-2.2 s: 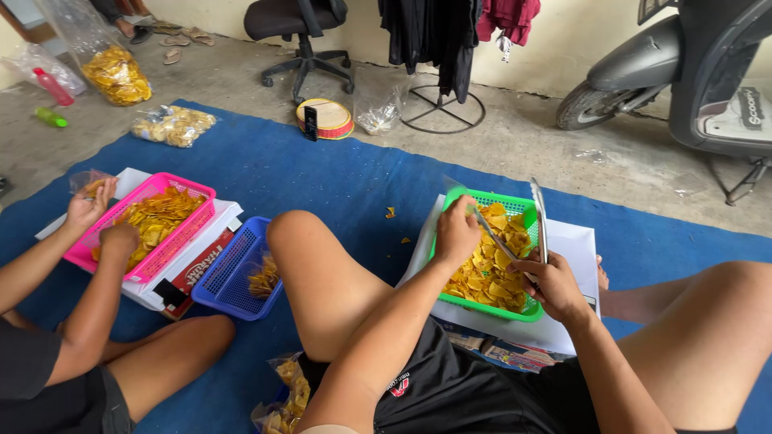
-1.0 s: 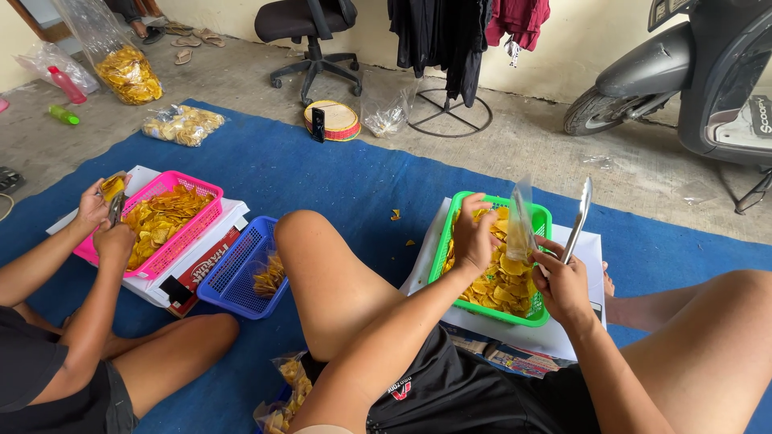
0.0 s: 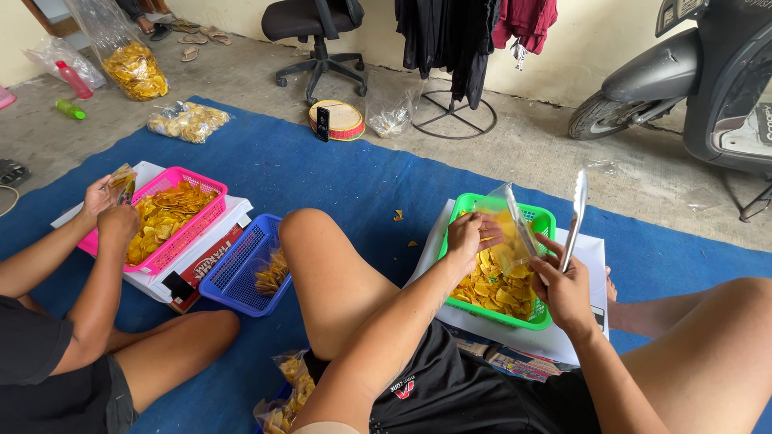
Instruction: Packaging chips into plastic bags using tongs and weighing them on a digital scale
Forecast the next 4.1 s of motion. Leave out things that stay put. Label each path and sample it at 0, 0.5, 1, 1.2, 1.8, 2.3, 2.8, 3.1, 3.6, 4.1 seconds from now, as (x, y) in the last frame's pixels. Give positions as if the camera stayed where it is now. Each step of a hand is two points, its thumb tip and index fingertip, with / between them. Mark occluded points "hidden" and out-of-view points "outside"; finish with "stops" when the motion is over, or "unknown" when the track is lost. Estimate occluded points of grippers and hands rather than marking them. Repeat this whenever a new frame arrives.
metal tongs: (569, 235) (519, 239) (539, 237) (548, 246) (511, 280) (504, 279) (519, 275) (517, 267) (512, 283) (507, 281)
small clear plastic bag: (508, 229) (482, 217) (443, 208) (440, 207) (440, 209) (439, 210) (434, 213) (429, 223) (433, 220) (436, 223)
left hand: (475, 212)/(489, 216) (499, 203)/(461, 204) (428, 185)/(420, 195) (422, 187)/(417, 205) (422, 188)/(422, 203) (418, 186)/(425, 204) (415, 184)/(424, 202) (408, 199)/(419, 217) (412, 196)/(426, 211) (412, 197)/(428, 213)
right hand: (535, 261)/(538, 236) (508, 277)/(506, 257) (535, 274)/(531, 249) (561, 242)/(545, 281) (512, 287)/(533, 285) (509, 291)/(520, 282) (528, 285)/(539, 293) (529, 277)/(534, 284) (511, 292)/(530, 298) (512, 289)/(526, 296)

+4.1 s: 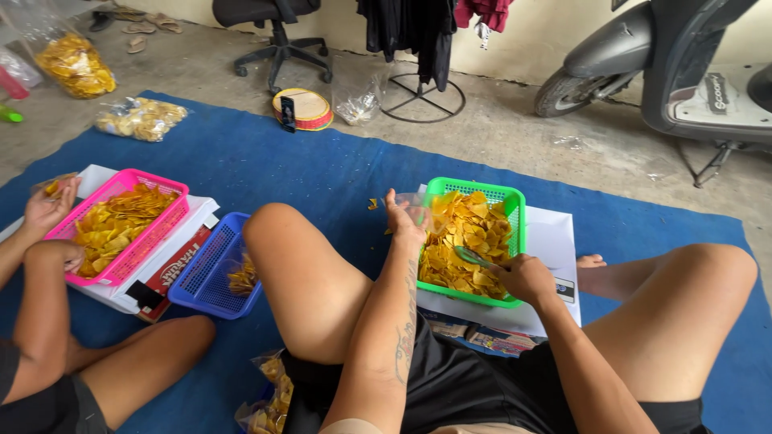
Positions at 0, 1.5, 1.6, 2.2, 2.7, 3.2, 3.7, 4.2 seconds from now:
metal tongs: (485, 262) (486, 269) (483, 269) (504, 226) (492, 235) (472, 235) (476, 239) (505, 222)
small clear plastic bag: (414, 209) (410, 209) (410, 210) (406, 209) (405, 208) (439, 219) (440, 220) (417, 205)
left hand: (388, 183)/(405, 199) (388, 186)/(400, 201) (387, 187)/(400, 202) (384, 189)/(397, 205) (376, 188)/(396, 203) (416, 185)/(430, 201) (422, 190)/(427, 203) (383, 192)/(397, 200)
right hand: (490, 269)/(504, 275) (498, 269)/(513, 291) (492, 272)/(512, 288) (513, 238)/(520, 237) (503, 249)/(511, 237) (481, 249)/(490, 234) (483, 253)/(492, 231) (506, 238)/(521, 233)

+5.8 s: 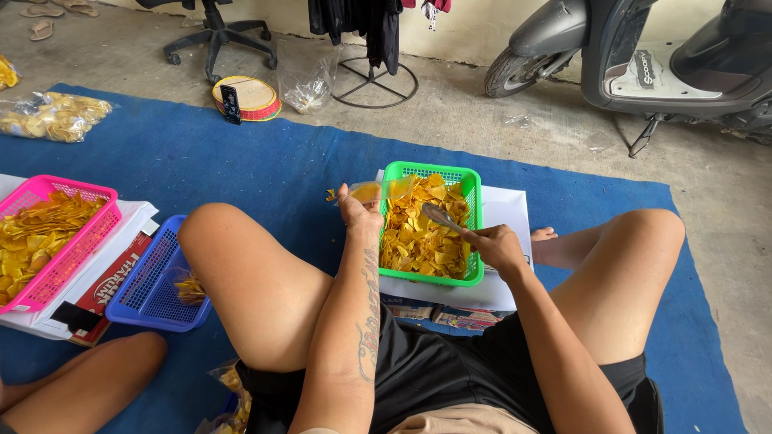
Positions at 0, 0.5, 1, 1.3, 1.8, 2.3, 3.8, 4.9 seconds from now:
small clear plastic bag: (374, 192) (376, 194) (380, 195) (381, 197) (400, 207) (402, 199) (369, 192) (406, 199)
left hand: (340, 178)/(352, 190) (347, 174)/(352, 179) (353, 176)/(356, 177) (355, 177)/(357, 177) (379, 185)/(387, 190) (369, 188)/(382, 195) (340, 190)/(356, 189) (401, 189)/(397, 187)
right hand: (464, 231)/(468, 246) (473, 227)/(481, 243) (466, 228)/(472, 243) (466, 227)/(471, 242) (450, 227)/(456, 252) (457, 227)/(465, 229) (471, 221)/(478, 247) (457, 224)/(464, 249)

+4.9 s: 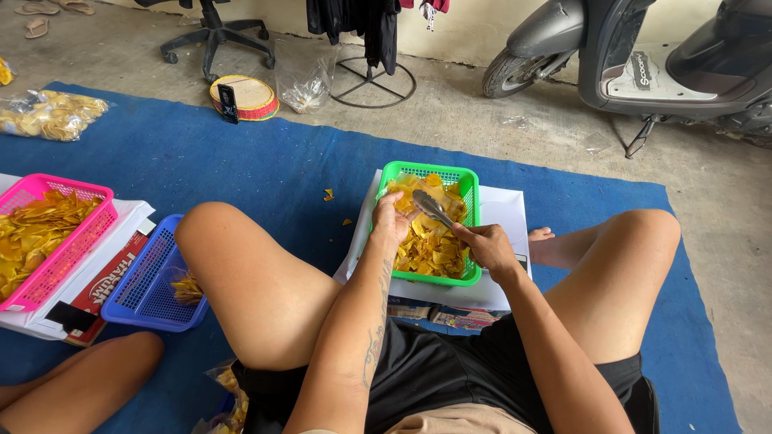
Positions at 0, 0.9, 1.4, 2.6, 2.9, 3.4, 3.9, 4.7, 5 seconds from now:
metal tongs: (439, 213) (461, 248) (465, 235) (439, 250) (453, 251) (447, 252) (433, 266) (457, 215) (450, 217)
small clear plastic bag: (404, 199) (372, 191) (374, 192) (370, 190) (371, 190) (370, 191) (372, 194) (375, 195) (381, 195)
left hand: (399, 189)/(395, 187) (357, 184)/(359, 187) (356, 184)/(359, 187) (352, 180)/(356, 186) (353, 178)/(357, 184) (352, 177)/(356, 183) (353, 180)/(357, 186) (349, 185)/(359, 190) (354, 188)/(366, 192)
right hand: (454, 224)/(462, 249) (474, 252)/(499, 256) (467, 244)/(492, 253) (453, 262)/(454, 257) (460, 255)/(487, 260) (458, 247)/(478, 272) (454, 270)/(462, 277) (476, 227)/(479, 247) (467, 228)/(472, 249)

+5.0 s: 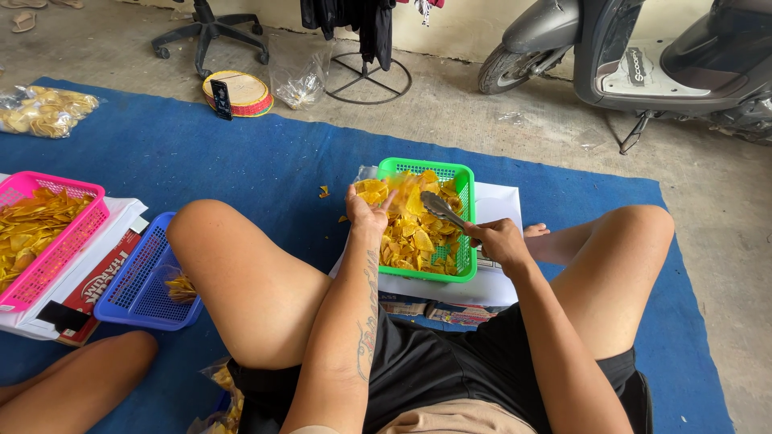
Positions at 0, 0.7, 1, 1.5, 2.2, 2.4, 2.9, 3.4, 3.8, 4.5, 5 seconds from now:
metal tongs: (448, 212) (453, 214) (452, 242) (445, 249) (460, 212) (457, 209) (441, 214) (440, 213) (446, 239) (431, 251) (452, 207)
small clear plastic bag: (378, 190) (385, 191) (372, 190) (370, 191) (371, 191) (372, 190) (390, 194) (396, 193) (370, 191) stops
left hand: (351, 184)/(363, 188) (374, 188)/(359, 188) (364, 186)/(350, 192) (364, 188)/(350, 191) (354, 183)/(350, 189) (349, 183)/(352, 189) (368, 179)/(369, 184) (400, 191)/(382, 187) (355, 184)/(343, 194) (355, 185)/(344, 193) (347, 183)/(345, 192)
right hand: (464, 223)/(469, 244) (469, 223)/(472, 243) (457, 245)/(483, 251) (453, 250)/(472, 254) (476, 219)/(481, 241) (476, 219)/(481, 243) (462, 227)/(470, 250) (460, 225)/(464, 250) (455, 243)/(476, 256) (440, 257)/(459, 269) (471, 221)/(474, 245)

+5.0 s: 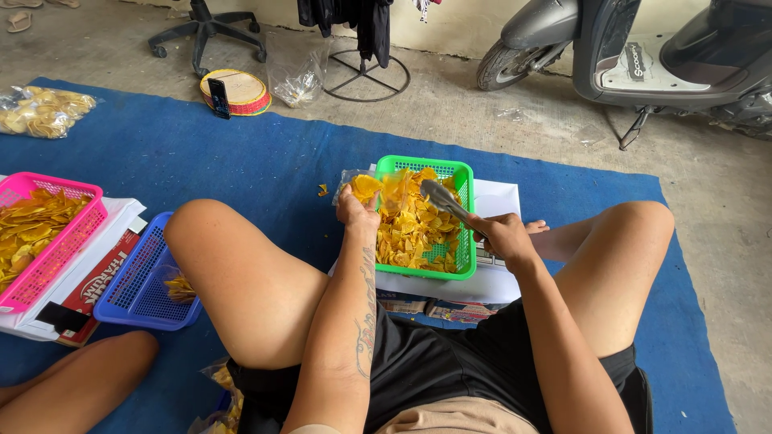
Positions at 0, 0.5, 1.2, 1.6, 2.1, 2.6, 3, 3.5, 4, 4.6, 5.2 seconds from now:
metal tongs: (450, 203) (442, 198) (455, 196) (431, 233) (434, 244) (443, 224) (437, 200) (419, 190) (446, 225) (439, 185) hidden
small clear plastic bag: (368, 188) (391, 197) (378, 189) (362, 187) (357, 185) (353, 184) (349, 183) (348, 184) (349, 189) (331, 184) (341, 203)
left hand: (345, 180)/(344, 189) (365, 196)/(378, 194) (346, 189)/(365, 186) (336, 188)/(355, 190) (331, 189)/(347, 192) (327, 192)/(342, 194) (322, 192)/(338, 198) (322, 192)/(339, 197) (320, 193)/(336, 196) (305, 189)/(319, 179) (320, 211)/(329, 196)
right hand: (469, 216)/(473, 240) (459, 213)/(463, 236) (469, 210)/(470, 235) (444, 239)/(459, 260) (448, 251)/(457, 254) (455, 229)/(462, 245) (447, 207)/(453, 230) (421, 195)/(439, 209) (460, 230)/(473, 239) (443, 192)/(464, 186) (489, 60)/(491, 71)

